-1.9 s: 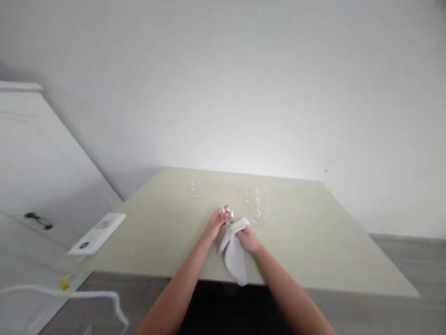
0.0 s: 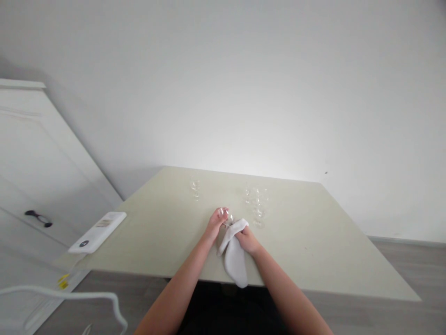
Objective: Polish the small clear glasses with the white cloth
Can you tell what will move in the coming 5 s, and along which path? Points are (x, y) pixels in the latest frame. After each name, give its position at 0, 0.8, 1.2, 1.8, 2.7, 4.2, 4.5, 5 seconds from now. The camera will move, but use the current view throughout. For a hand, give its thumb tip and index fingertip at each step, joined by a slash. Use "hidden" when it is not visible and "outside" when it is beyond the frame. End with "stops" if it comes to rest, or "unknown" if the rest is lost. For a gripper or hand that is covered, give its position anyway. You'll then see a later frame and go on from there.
small clear stemmed glass: (226, 217) (227, 216) (225, 214) (228, 214) (229, 215) (246, 204) stops
left hand: (228, 215)/(227, 211) (229, 217)/(229, 210) (219, 212)/(225, 205) (232, 221)/(225, 205) (232, 221)/(229, 217) (240, 222)/(245, 214) (214, 198)/(199, 192) (204, 192)/(197, 191)
right hand: (231, 230)/(228, 230) (232, 229)/(230, 230) (240, 221)/(235, 223) (235, 225)/(234, 223) (230, 238)/(228, 235) (229, 238)/(227, 233) (230, 237)/(228, 238) (230, 237)/(227, 238)

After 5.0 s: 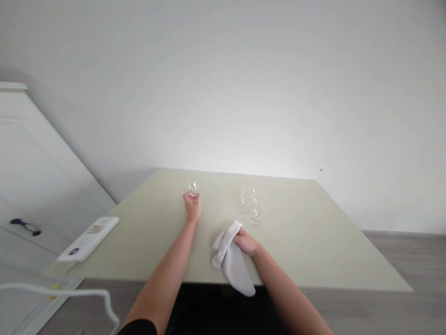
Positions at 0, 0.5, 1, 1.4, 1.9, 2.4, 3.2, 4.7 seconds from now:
white cloth: (233, 258) (238, 251) (237, 250) (233, 252) (233, 247) (231, 241) (232, 252) (230, 242)
small clear stemmed glass: (192, 189) (226, 228) (229, 224) stops
left hand: (199, 194)/(192, 193) (221, 220)/(222, 223) (229, 222)/(230, 220) (227, 221)/(228, 218) (228, 222)/(229, 219) (226, 222)/(226, 220) (228, 222)/(229, 218) (228, 222)/(229, 217)
right hand: (226, 238)/(223, 239) (233, 224)/(226, 225) (235, 225)/(233, 223) (233, 227)/(232, 225) (232, 228)/(232, 222) (229, 232)/(229, 223) (233, 226)/(233, 223) (229, 234)/(228, 221)

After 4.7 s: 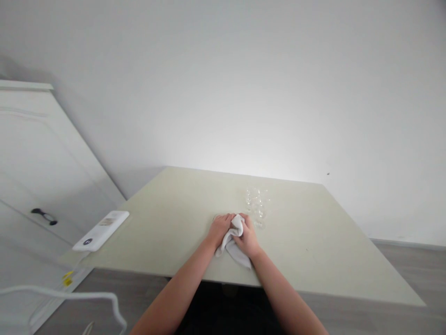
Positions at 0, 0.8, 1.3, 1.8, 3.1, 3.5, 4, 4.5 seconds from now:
white cloth: (235, 241) (236, 247) (236, 245) (241, 255) (242, 256) (242, 256) (242, 256) hidden
small clear stemmed glass: (234, 223) (235, 222) (233, 223) (238, 231) stops
right hand: (234, 233)/(233, 220) (244, 221)/(240, 216) (245, 220)/(235, 219) (234, 232)/(234, 222) (234, 233)/(239, 236) (234, 231)/(241, 236) (235, 229)/(238, 237) unknown

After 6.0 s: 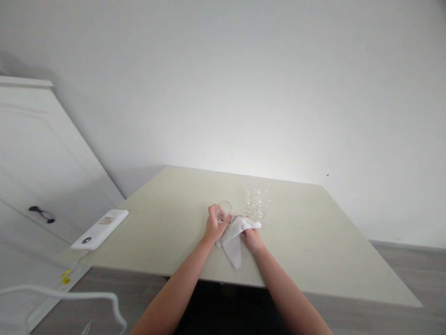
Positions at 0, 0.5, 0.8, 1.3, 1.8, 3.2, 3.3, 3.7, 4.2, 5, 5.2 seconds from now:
small clear stemmed glass: (224, 212) (230, 218) (230, 218) (230, 216) (231, 216) (230, 216) (230, 216) (230, 216) (233, 214) (227, 211) (223, 209)
left hand: (229, 216)/(221, 208) (235, 226)/(236, 214) (236, 223)/(232, 211) (231, 219)/(229, 210) (232, 219)/(232, 210) (231, 217)/(232, 210) (232, 217)/(231, 210) (232, 219)/(232, 209) (235, 219)/(236, 216) (229, 217)/(230, 205) (225, 212)/(225, 202)
right hand: (240, 224)/(236, 220) (234, 231)/(230, 227) (231, 232)/(228, 230) (233, 230)/(230, 232) (233, 231)/(229, 231) (233, 231)/(230, 231) (232, 231)/(229, 231) (233, 231)/(230, 229) (234, 228)/(230, 228) (236, 223)/(231, 223) (235, 227)/(233, 224)

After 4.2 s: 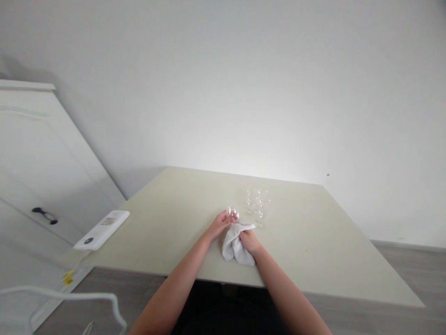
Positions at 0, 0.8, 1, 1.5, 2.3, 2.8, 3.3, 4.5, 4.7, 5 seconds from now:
white cloth: (236, 245) (235, 240) (236, 242) (236, 249) hidden hidden (238, 258) stops
small clear stemmed glass: (233, 215) (227, 212) (223, 209) (229, 216) (244, 218) (248, 214) stops
left hand: (235, 220)/(236, 216) (229, 218)/(230, 205) (225, 213)/(225, 203) (235, 221)/(232, 211) (240, 232)/(242, 229) (241, 233)/(246, 227) (236, 227)/(238, 220) stops

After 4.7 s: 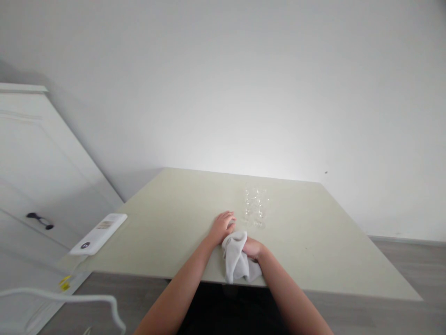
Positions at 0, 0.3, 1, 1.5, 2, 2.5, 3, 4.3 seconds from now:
bunch of small clear glasses: (253, 195) (253, 195) (253, 195) (253, 195) (253, 195) (253, 195) (253, 195) (209, 192)
left hand: (233, 225)/(236, 221) (233, 226)/(236, 221) (233, 226)/(237, 221) (233, 226)/(237, 221) (233, 226)/(236, 221) (233, 225)/(236, 221) (232, 216)/(235, 212) (208, 186)/(210, 186)

